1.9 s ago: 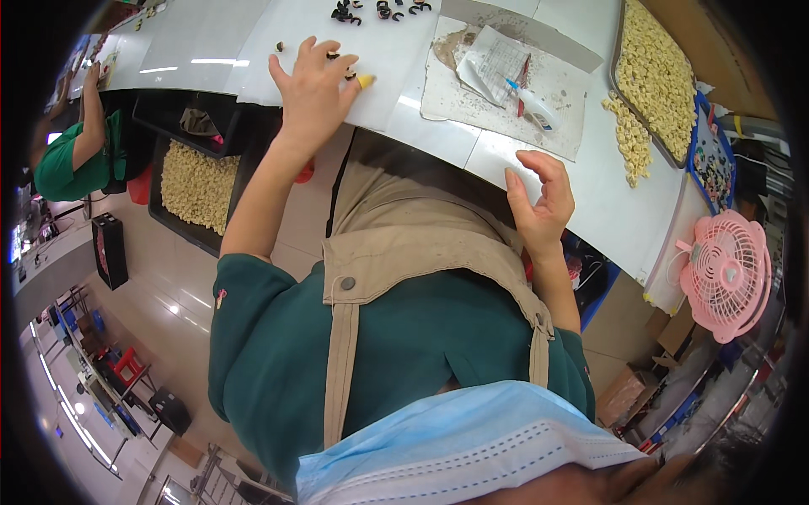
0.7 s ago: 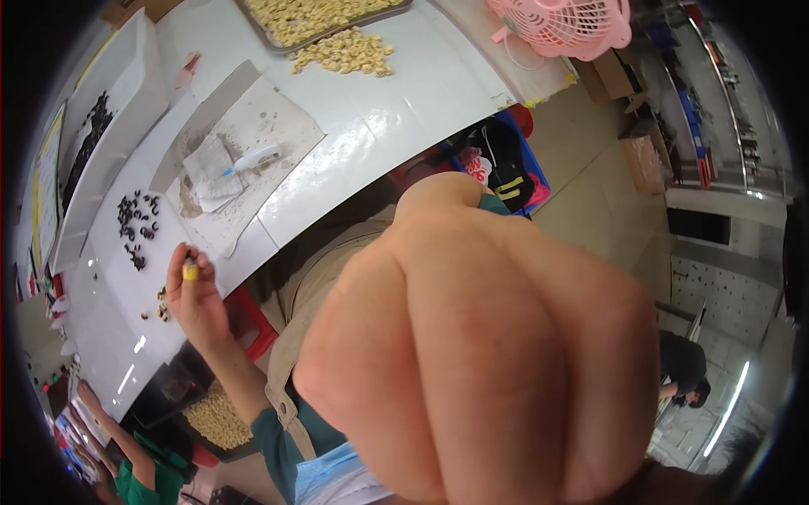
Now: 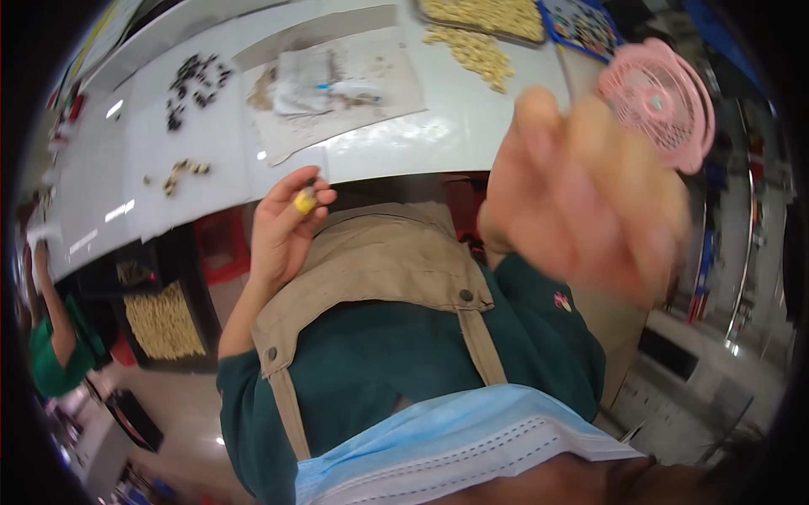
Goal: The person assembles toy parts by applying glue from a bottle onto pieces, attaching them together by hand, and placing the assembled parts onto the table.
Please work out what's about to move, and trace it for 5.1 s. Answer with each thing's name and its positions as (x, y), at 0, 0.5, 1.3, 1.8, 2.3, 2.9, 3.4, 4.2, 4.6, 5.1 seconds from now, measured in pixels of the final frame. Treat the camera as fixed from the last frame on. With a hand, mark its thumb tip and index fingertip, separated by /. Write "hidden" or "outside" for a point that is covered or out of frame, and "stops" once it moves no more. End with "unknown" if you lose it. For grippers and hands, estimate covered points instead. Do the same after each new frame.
white glue bottle with blue nozzle: (358, 90) (356, 92) (400, 202) (390, 206) (392, 204) (393, 209) (396, 204) (352, 83) stops
small black curved toy piece: (311, 188) (328, 188) (340, 200) (338, 200) (339, 200) (340, 199) (337, 199) (333, 198) (336, 198) (344, 196)
small cream toy piece: hidden hidden hidden hidden hidden hidden hidden hidden (463, 65) (351, 195)
left hand: (304, 196)/(311, 171) (327, 201)/(326, 179) (338, 214)/(336, 190) (337, 214)/(337, 189) unknown
right hand: (618, 223)/(625, 247) (359, 102)/(366, 83) (389, 204)/(402, 183) (376, 210)/(389, 189) (380, 206)/(393, 186) (382, 211)/(395, 191) (388, 203)/(401, 185) (466, 58)/(469, 53) (463, 69)/(460, 61) (361, 200)/(343, 177)

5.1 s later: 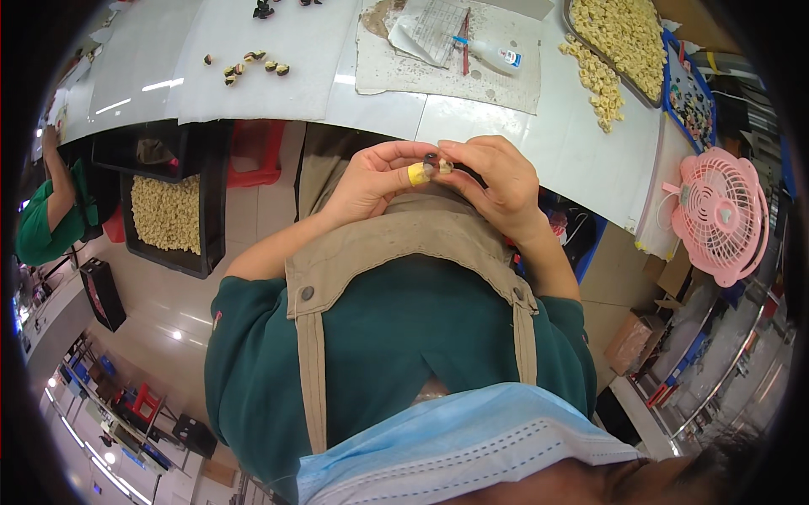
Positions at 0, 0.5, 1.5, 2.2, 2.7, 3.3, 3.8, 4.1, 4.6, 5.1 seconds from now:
white glue bottle with blue nozzle: (497, 54) (497, 54) (497, 54) (497, 54) (497, 54) (497, 54) (497, 54) (496, 53) (497, 123) (493, 198)
small black curved toy piece: (431, 160) (430, 184) (426, 177) (422, 162) hidden hidden hidden hidden (259, 79) (259, 79)
small cream toy piece: (445, 165) (437, 185) (427, 182) (422, 167) hidden hidden hidden hidden (259, 77) (259, 77)
small black curved toy piece: hidden hidden hidden hidden hidden hidden hidden (342, 11) (426, 162) (423, 166)
left hand: (420, 166)/(431, 150) (425, 186)/(439, 175) (418, 184)/(438, 180) (407, 157)/(436, 160) (341, 91)/(341, 74) outside outside (335, 19)/(335, 3) (417, 165)/(427, 148) (413, 177)/(422, 154)
right hand: (449, 174)/(449, 144) (438, 194)/(439, 167) (429, 194)/(441, 163) (435, 171)/(444, 147) (432, 162)/(453, 115) (454, 153)/(457, 134) (515, 68)/(518, 57) (508, 61)/(519, 44) (493, 132)/(506, 112) (474, 194)/(498, 181)

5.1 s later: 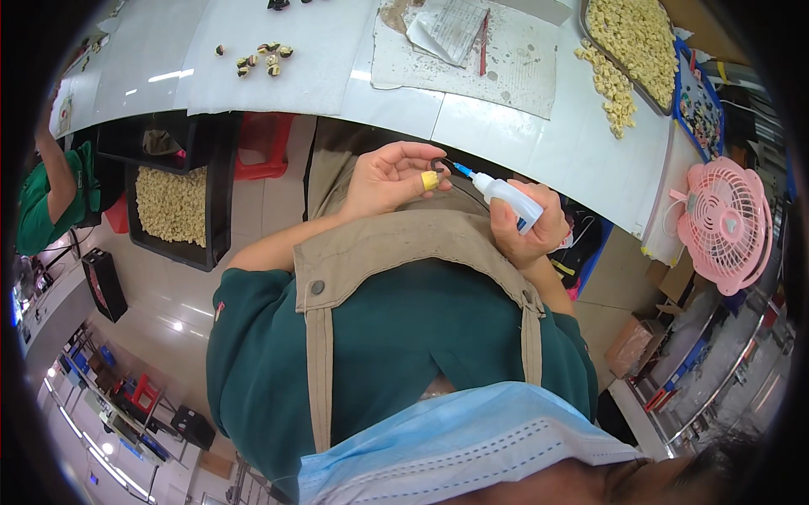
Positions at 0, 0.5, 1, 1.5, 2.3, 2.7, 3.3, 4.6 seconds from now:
white glue bottle with blue nozzle: (509, 201) (501, 207) (503, 205) (501, 212) (507, 208) (520, 69) (514, 59) (514, 59)
small black curved toy piece: (439, 165) (438, 167) (439, 166) (438, 164) (436, 164) (431, 154) (443, 161) (440, 184)
small cream toy piece: hidden hidden hidden hidden hidden hidden (613, 124) (447, 191)
left hand: (429, 176)/(438, 153) (429, 178)/(439, 155) (431, 178)/(440, 154) (426, 177)/(438, 151) (425, 176)/(435, 152) (425, 163)/(434, 141) (439, 169)/(450, 151) (441, 179)/(458, 172)
right hand: (489, 196)/(514, 184) (477, 202)/(502, 192) (480, 197)/(504, 189) (479, 205)/(502, 196) (486, 203)/(509, 192) (519, 68)/(535, 71) (614, 129)/(624, 126) (457, 192)/(455, 172)

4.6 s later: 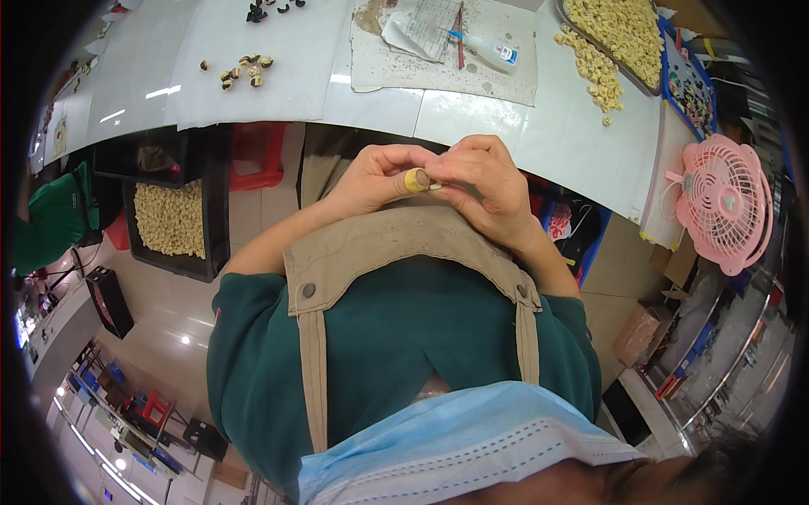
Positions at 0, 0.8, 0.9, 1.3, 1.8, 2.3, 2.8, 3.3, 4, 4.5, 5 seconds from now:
white glue bottle with blue nozzle: (492, 49) (492, 49) (492, 49) (492, 49) (492, 49) (492, 49) (492, 49) (492, 49) (516, 77) (465, 146) (505, 185)
small black curved toy piece: (427, 181) (433, 187) (434, 181) (433, 184) (429, 167) (424, 163) (349, 102) (289, 61) stops
small cream toy piece: (435, 187) (435, 192) (435, 186) (435, 186) (427, 172) (424, 168) (347, 103) (286, 60) stops
left hand: (424, 175)/(442, 167) (427, 190)/(433, 185) (425, 180)/(436, 176) (426, 190)/(438, 180) (416, 161)/(440, 167) (409, 158)/(436, 166) (286, 70)/(286, 53) (281, 7)/outside (417, 164)/(427, 148) (421, 167)/(431, 145) (417, 168)/(424, 145)
right hand: (442, 187)/(436, 166) (436, 196)/(433, 174) (434, 193)/(437, 164) (435, 194)/(443, 165) (436, 181)/(452, 140) (437, 171)/(452, 135) (444, 166)/(463, 126) (461, 147)/(474, 110) (499, 90)/(513, 75) (452, 161)/(460, 133) (494, 186)/(510, 171)

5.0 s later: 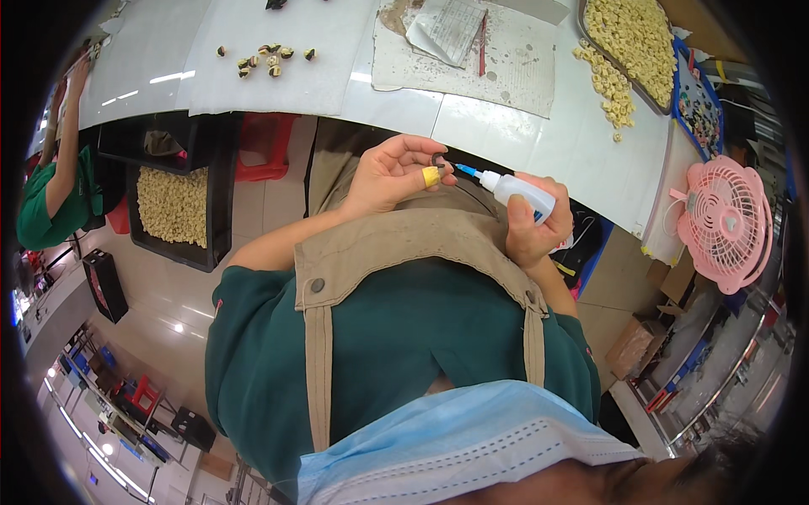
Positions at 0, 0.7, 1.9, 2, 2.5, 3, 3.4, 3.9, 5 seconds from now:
white glue bottle with blue nozzle: (520, 194) (498, 205) (495, 210) (499, 210) (530, 82) (511, 67) stops
small black curved toy piece: (439, 159) (440, 166) (438, 165) (436, 165) (434, 157) (435, 152) (443, 158) (442, 166) (439, 196)
small cream toy piece: hidden hidden hidden hidden hidden hidden (489, 163) (451, 169) (444, 198)
left hand: (433, 170)/(440, 148) (432, 179)/(441, 157) (429, 178)/(437, 154) (428, 178)/(436, 152) (428, 170)/(433, 147) (428, 162)/(435, 141) (436, 167)/(444, 147) (430, 169)/(443, 156) (435, 205)/(442, 191)
right hand: (508, 194)/(525, 180) (478, 200)/(501, 192) (477, 207)/(499, 197) (479, 206)/(501, 196) (529, 82)/(542, 82) (624, 135)/(636, 137) (497, 163)/(501, 146) (456, 173)/(449, 147) (442, 202)/(450, 172)

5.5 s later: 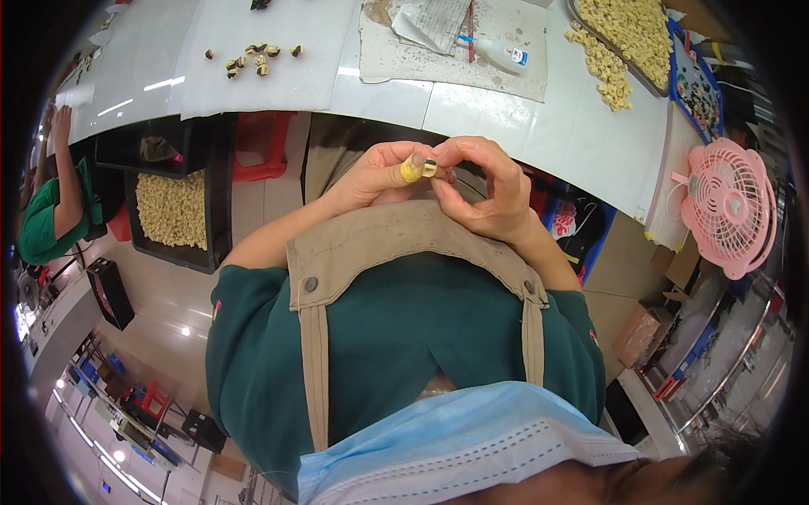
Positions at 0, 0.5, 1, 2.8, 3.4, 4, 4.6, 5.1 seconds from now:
white glue bottle with blue nozzle: (502, 52) (502, 52) (502, 52) (502, 52) (502, 52) (507, 68) (490, 88) (518, 102)
small black curved toy piece: (430, 165) (427, 157) (304, 41) stops
small cream toy piece: (430, 170) (427, 162) (304, 44) (302, 37) stops
small black curved toy piece: hidden hidden hidden (210, 124) (332, 95) (429, 104) (446, 109) (437, 110)
left hand: (416, 162)/(441, 163) (412, 153)/(442, 157) (297, 54)/(303, 33) (206, 134)/(208, 116) (322, 106)/(327, 80) (423, 103)/(430, 86) (445, 117)/(450, 94) (433, 122)/(439, 97)
right hand: (437, 178)/(457, 143) (438, 169)/(461, 145) (446, 150)/(451, 124) outside (521, 29)/(538, 23) (505, 80)/(516, 62) (476, 101)/(484, 81) (511, 114)/(518, 92)

